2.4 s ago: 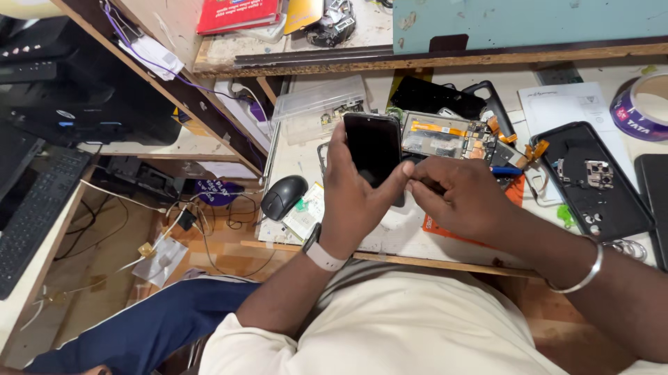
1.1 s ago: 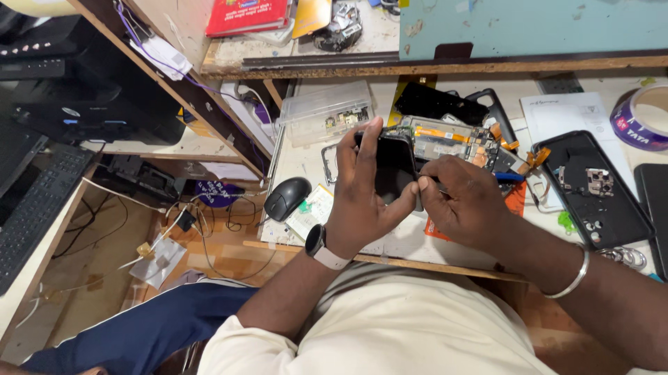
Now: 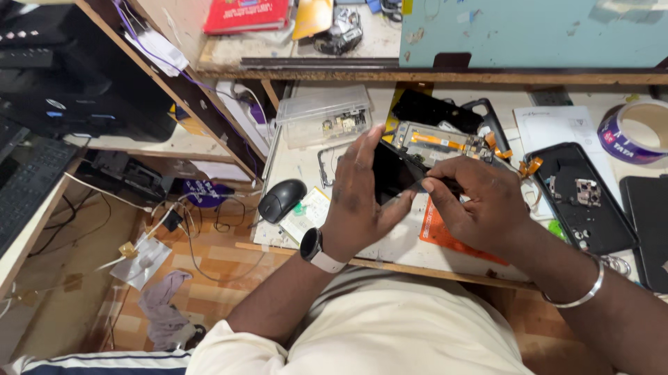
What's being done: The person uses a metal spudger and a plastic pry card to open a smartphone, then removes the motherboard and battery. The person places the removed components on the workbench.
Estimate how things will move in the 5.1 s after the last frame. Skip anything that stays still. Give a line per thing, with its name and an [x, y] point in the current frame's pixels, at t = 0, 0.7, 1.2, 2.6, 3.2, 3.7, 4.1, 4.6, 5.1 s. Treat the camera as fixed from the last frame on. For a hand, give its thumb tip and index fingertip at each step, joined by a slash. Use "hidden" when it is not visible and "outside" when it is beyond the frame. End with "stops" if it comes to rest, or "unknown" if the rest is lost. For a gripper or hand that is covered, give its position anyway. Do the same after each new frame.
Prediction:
black smartphone: [391, 175] [386, 179] [384, 182] [383, 185] [392, 191] [396, 197] stops
left hand: [410, 193]/[373, 130] [412, 198]/[380, 134] [410, 200]/[377, 136] [412, 201]/[374, 138] [421, 212]/[391, 145] [423, 220]/[399, 151] stops
right hand: [427, 185]/[434, 178] [428, 185]/[435, 179] [424, 186]/[431, 178] [444, 184]/[454, 176] [436, 185]/[449, 182] [435, 189]/[444, 183] [434, 186]/[445, 180] [440, 191]/[451, 150] [432, 197]/[439, 178]

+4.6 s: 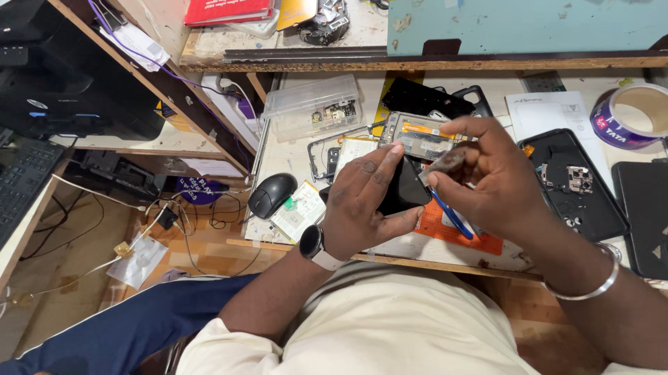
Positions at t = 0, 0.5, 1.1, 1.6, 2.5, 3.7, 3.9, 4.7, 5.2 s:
black smartphone: [397, 190] [394, 190] [395, 190] [397, 197] [398, 196] [406, 205] [407, 205] [406, 202] [403, 200]
thin metal pry tool: [446, 165] [440, 173] [435, 164] [441, 168] [437, 162] [440, 167] [438, 169] [432, 165] [431, 164]
left hand: [418, 208]/[397, 146] [420, 209]/[395, 144] [424, 211]/[395, 145] [418, 215]/[403, 151] [416, 214]/[401, 151] [429, 225]/[408, 157] [426, 225]/[409, 158] [426, 223]/[403, 145] [423, 222]/[398, 145]
right hand: [433, 180]/[443, 139] [426, 185]/[432, 166] [428, 184]/[424, 170] [427, 184]/[428, 185] [428, 179]/[425, 173] [430, 182]/[435, 189] [429, 184]/[430, 189] [427, 180]/[433, 188] [429, 174]/[429, 179]

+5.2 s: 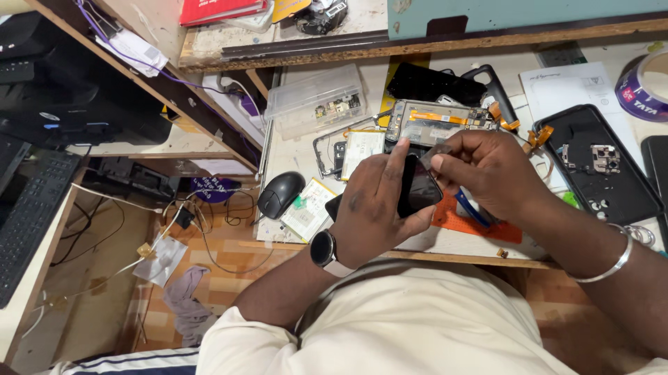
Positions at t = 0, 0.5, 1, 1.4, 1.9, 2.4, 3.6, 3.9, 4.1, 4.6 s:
black smartphone: [410, 191] [408, 192] [412, 197] [404, 185] [407, 189] [402, 191] [394, 185] stops
thin metal pry tool: [436, 153] [430, 155] [428, 160] [432, 150] [434, 157] [428, 159] [426, 160] [425, 160] [425, 160] [430, 166]
left hand: [431, 210]/[402, 139] [431, 212]/[401, 142] [433, 214]/[414, 149] [415, 211]/[396, 148] [405, 215]/[400, 156] [402, 211]/[399, 159] [390, 210]/[393, 160] [395, 206]/[397, 161] [394, 207]/[395, 160] [385, 193]/[401, 160]

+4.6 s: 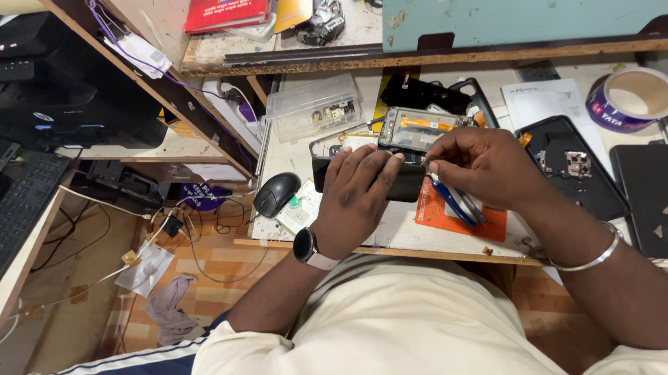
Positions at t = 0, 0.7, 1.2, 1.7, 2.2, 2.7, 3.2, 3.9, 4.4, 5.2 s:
black smartphone: [396, 182] [400, 185] [359, 141] [355, 136] [355, 137] [356, 144] [364, 147] stops
thin metal pry tool: [427, 164] [428, 166] [425, 149] [404, 174] [404, 170] [404, 174] [407, 177] [404, 171] [405, 169] [406, 174]
left hand: [383, 188]/[399, 154] [386, 187]/[402, 156] [351, 162]/[328, 122] [297, 103]/[359, 95] [297, 93]/[353, 105] [300, 99]/[356, 108] [313, 101]/[374, 111] [298, 106]/[356, 111] [299, 107]/[355, 110] [306, 107]/[362, 113]
right hand: [435, 168]/[433, 160] [434, 168]/[431, 162] [437, 152]/[433, 148] [410, 179]/[407, 178] stops

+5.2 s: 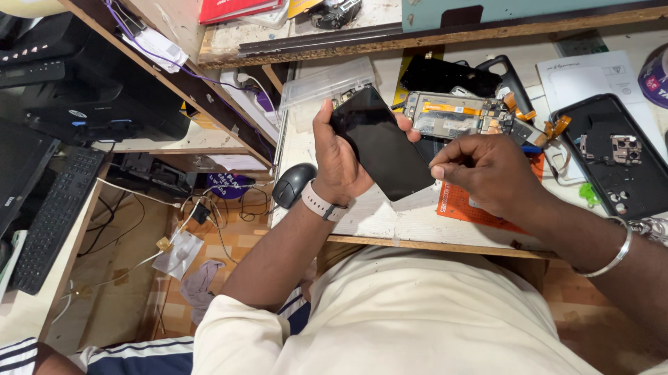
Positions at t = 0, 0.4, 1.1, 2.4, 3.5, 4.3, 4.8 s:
black smartphone: [382, 143] [382, 143] [375, 139] [381, 146] [390, 133] [404, 153] [404, 157]
thin metal pry tool: [431, 169] [433, 166] [431, 153] [429, 155] [432, 160] [436, 154] [431, 158]
left hand: [323, 101]/[382, 105] [318, 96]/[389, 97] [309, 93]/[371, 96] [327, 98]/[377, 100] [352, 64]/[409, 91] [365, 92]/[423, 112] [375, 99]/[396, 100]
right hand: [436, 172]/[435, 170] [440, 169]/[436, 167] [438, 156]/[434, 158] [434, 159]/[431, 161] [436, 164]/[436, 169] [441, 158]/[439, 160] [436, 163]/[436, 165]

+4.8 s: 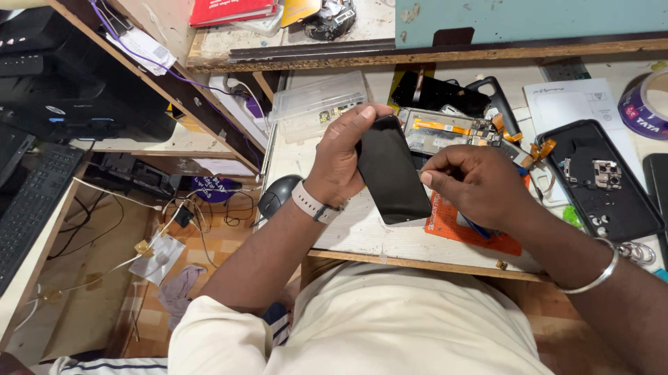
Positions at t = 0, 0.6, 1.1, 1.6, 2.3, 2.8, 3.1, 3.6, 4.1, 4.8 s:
black smartphone: [395, 171] [399, 177] [402, 178] [393, 171] [382, 172] [394, 174] [396, 175] [395, 186] [373, 185] [393, 177]
thin metal pry tool: [421, 173] [422, 171] [423, 168] [416, 161] [410, 166] [416, 158] [415, 158] [413, 158] [397, 160] [418, 155]
left hand: [367, 112]/[388, 114] [377, 117]/[394, 118] [380, 119]/[397, 119] [357, 100]/[405, 108] [335, 89]/[392, 110] [350, 99]/[395, 113] [352, 99]/[398, 114] [354, 106]/[399, 126] [325, 105]/[382, 130] [354, 99]/[409, 123]
right hand: [426, 178]/[425, 180] [426, 176]/[425, 178] [428, 172]/[427, 174] [420, 166]/[418, 169] [414, 172]/[419, 173] [420, 161]/[423, 167] [417, 161]/[425, 167] [414, 166]/[420, 168] [399, 172]/[405, 168] [420, 160]/[423, 162]

